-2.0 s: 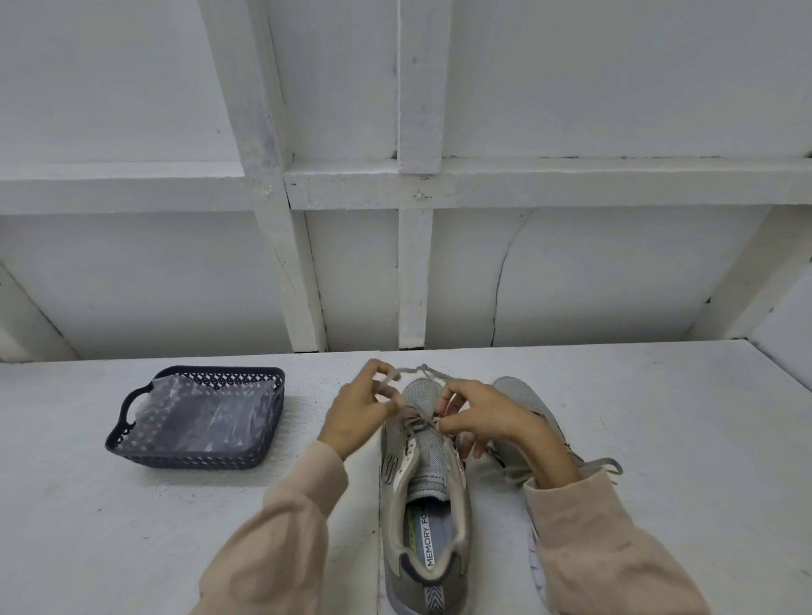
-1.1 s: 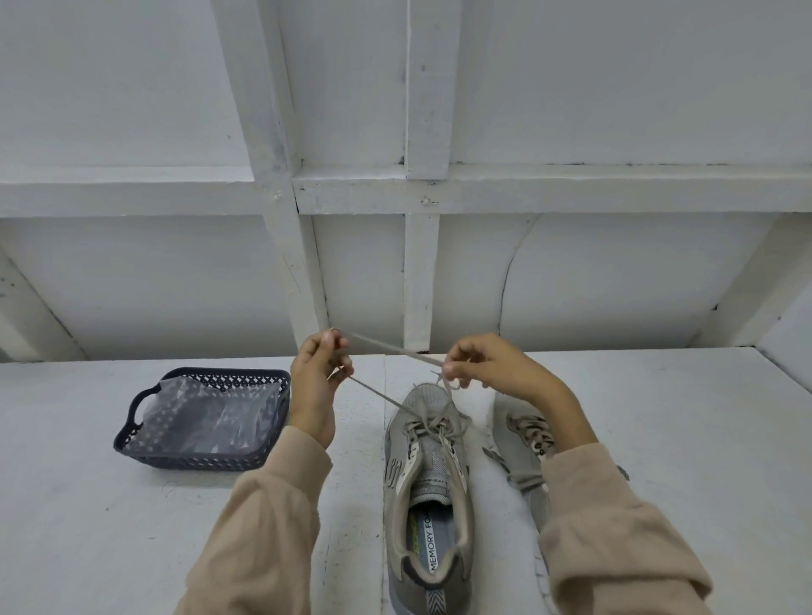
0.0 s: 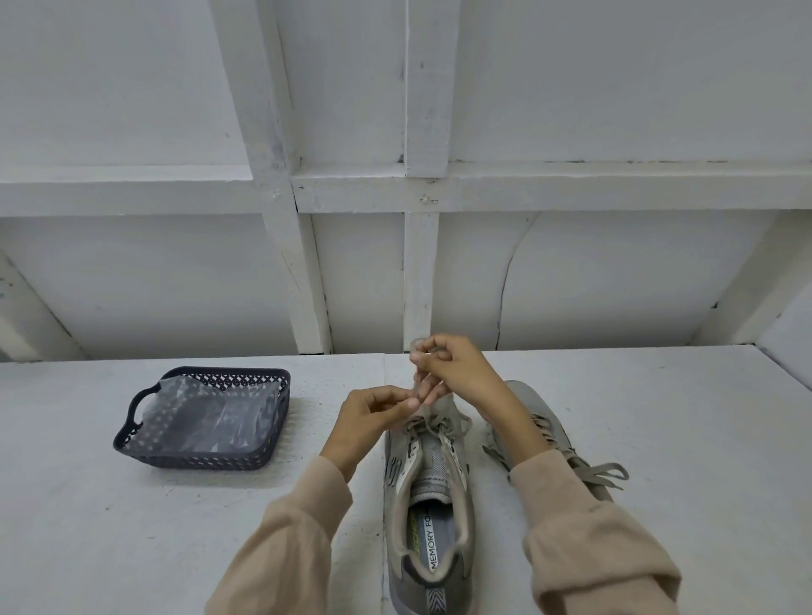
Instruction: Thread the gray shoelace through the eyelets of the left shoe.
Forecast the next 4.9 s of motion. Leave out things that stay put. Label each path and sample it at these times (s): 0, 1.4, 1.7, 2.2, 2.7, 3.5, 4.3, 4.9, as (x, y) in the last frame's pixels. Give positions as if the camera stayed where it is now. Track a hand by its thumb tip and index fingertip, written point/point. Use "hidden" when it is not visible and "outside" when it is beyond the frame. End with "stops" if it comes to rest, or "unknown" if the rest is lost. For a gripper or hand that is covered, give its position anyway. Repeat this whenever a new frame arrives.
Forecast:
gray shoelace: (428, 406) (422, 405) (429, 409) (424, 405) (424, 406) (424, 401) (430, 361) (431, 409)
left hand: (417, 403)/(420, 400) (423, 434)/(395, 401) (416, 434)/(398, 400) (417, 437)/(407, 413) (419, 437)/(411, 415) (441, 398)/(427, 366) (457, 420)/(458, 412) (451, 417)/(454, 410)
right hand: (413, 357)/(415, 357) (419, 437)/(422, 438) (438, 398)/(443, 402) (424, 374)/(428, 376) (420, 381)/(421, 382) (410, 365)/(416, 358) (431, 254)/(432, 252) (417, 390)/(440, 411)

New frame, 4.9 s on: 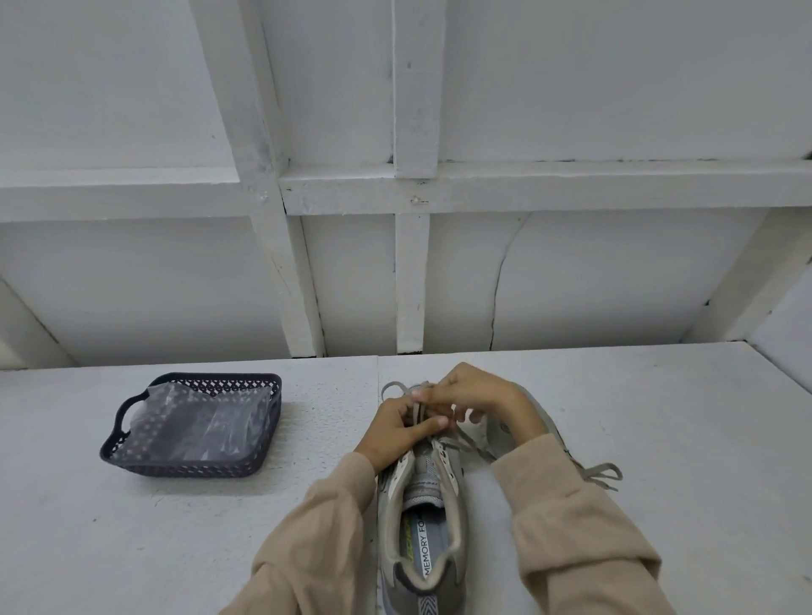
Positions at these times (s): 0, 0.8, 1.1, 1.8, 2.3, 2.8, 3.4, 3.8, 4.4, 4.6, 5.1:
gray shoelace: (424, 412) (420, 385) (423, 356) (426, 393) (417, 393) (418, 386) (413, 382) (424, 384) (437, 374) (436, 382) (424, 382)
left hand: (444, 420)/(448, 413) (452, 429)/(439, 373) (452, 432)/(447, 377) (446, 433)/(444, 399) (442, 433)/(437, 403) (450, 432)/(445, 396) (445, 412)/(450, 401) (423, 368)/(431, 378) (389, 314)/(401, 326) (345, 295)/(354, 298) (419, 350)/(424, 344)
right hand: (410, 394)/(434, 415) (416, 348)/(423, 353) (423, 275)/(425, 282) (434, 348)/(439, 353) (402, 402)/(407, 410) (411, 346)/(417, 359) (402, 333)/(402, 346) (417, 350)/(420, 340) (481, 293)/(484, 271) (489, 297)/(496, 277) (431, 326)/(431, 311)

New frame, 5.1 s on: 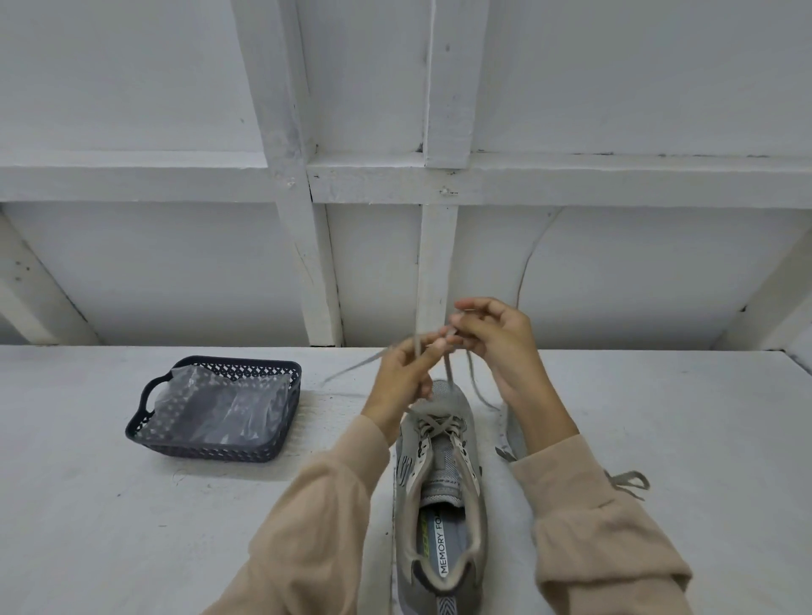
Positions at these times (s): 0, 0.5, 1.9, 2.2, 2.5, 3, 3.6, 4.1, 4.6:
gray shoelace: (447, 378) (438, 376) (437, 414) (438, 413) (438, 413) (442, 416) (432, 407) (437, 419) (432, 408)
left hand: (443, 345)/(448, 340) (406, 388)/(412, 394) (448, 453)/(453, 432) (446, 452)/(453, 429) (451, 450)/(449, 425) (434, 414)/(425, 407) (359, 377)/(349, 368) (430, 400)/(426, 376) (420, 428)/(416, 422)
right hand: (456, 321)/(457, 307) (542, 299)/(547, 292) (471, 441)/(459, 440) (467, 433)/(464, 427) (453, 439)/(457, 434) (452, 403)/(450, 388) (444, 377)/(449, 398) (406, 369)/(397, 383) (431, 432)/(434, 431)

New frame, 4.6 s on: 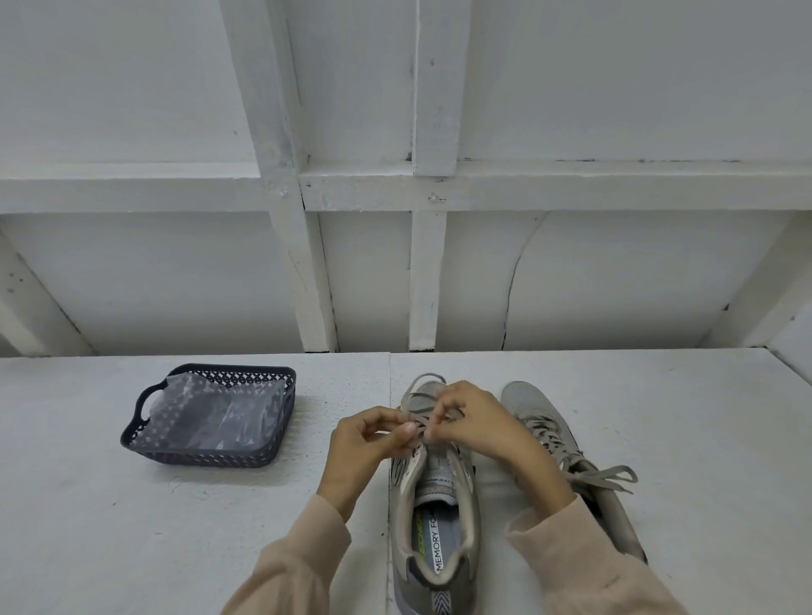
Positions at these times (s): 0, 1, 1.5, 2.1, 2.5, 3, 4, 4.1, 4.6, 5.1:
left hand: (413, 429)/(410, 423) (417, 438)/(413, 447) (423, 442)/(406, 415) (419, 391)/(424, 393) (412, 392)/(418, 395) (425, 400)/(430, 397) (461, 439)/(439, 388) (454, 442)/(441, 387) (461, 445)/(465, 430) (465, 444)/(471, 434)
right hand: (425, 432)/(427, 431) (422, 451)/(419, 449) (451, 417)/(454, 421) (427, 386)/(426, 384) (431, 443)/(423, 435) (436, 414)/(440, 408) (430, 402)/(426, 402) (421, 393)/(418, 393) (431, 382)/(426, 383) (427, 380)/(424, 380)

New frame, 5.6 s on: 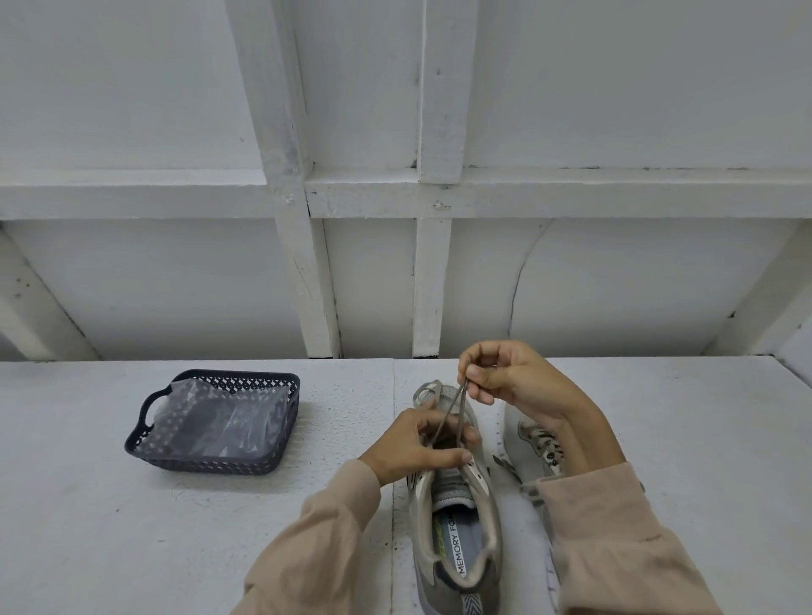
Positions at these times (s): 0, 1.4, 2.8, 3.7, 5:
gray shoelace: (449, 411) (451, 425) (448, 373) (452, 387) (459, 385)
left hand: (468, 451)/(475, 434) (469, 451)/(477, 434) (475, 456)/(481, 435) (410, 340)/(424, 344) (455, 362)/(451, 375)
right hand: (463, 374)/(459, 374) (440, 392)/(470, 422) (439, 301)/(445, 311) (494, 273)/(482, 270) (531, 254)/(518, 249)

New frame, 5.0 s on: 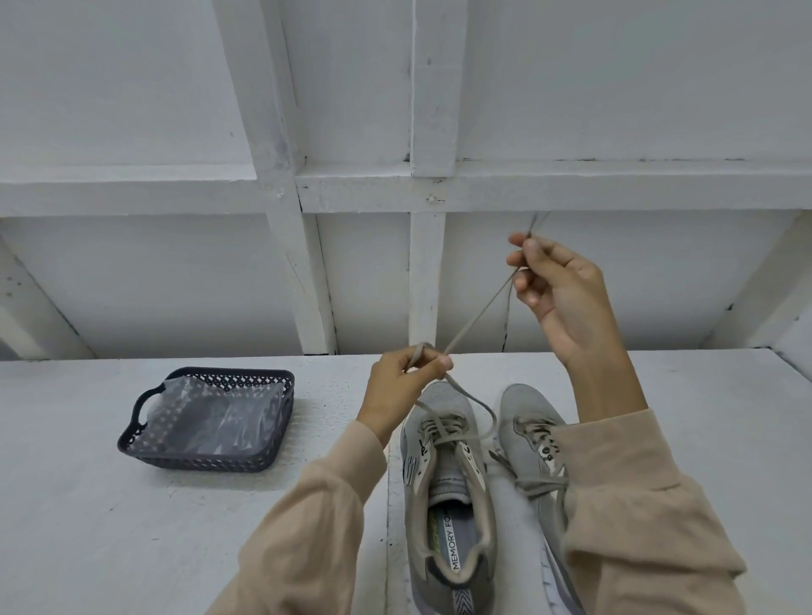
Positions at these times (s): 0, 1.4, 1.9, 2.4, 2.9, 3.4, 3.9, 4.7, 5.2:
gray shoelace: (453, 380) (455, 429) (453, 427) (436, 412) (430, 411) (433, 415) (432, 422) stops
left hand: (449, 357)/(445, 371) (462, 457)/(462, 451) (443, 438)/(435, 443) (402, 366)/(412, 386) (395, 375)/(394, 399) (420, 404)/(411, 391) (413, 426)/(416, 414) (421, 441)/(421, 435) (429, 449)/(427, 448)
right hand: (524, 247)/(511, 242) (472, 448)/(471, 453) (457, 443)/(473, 434) (459, 413)/(453, 418) (430, 423)/(435, 417) (429, 410)/(441, 402) (422, 414)/(429, 405) (428, 462)/(425, 450) (425, 459)/(425, 457)

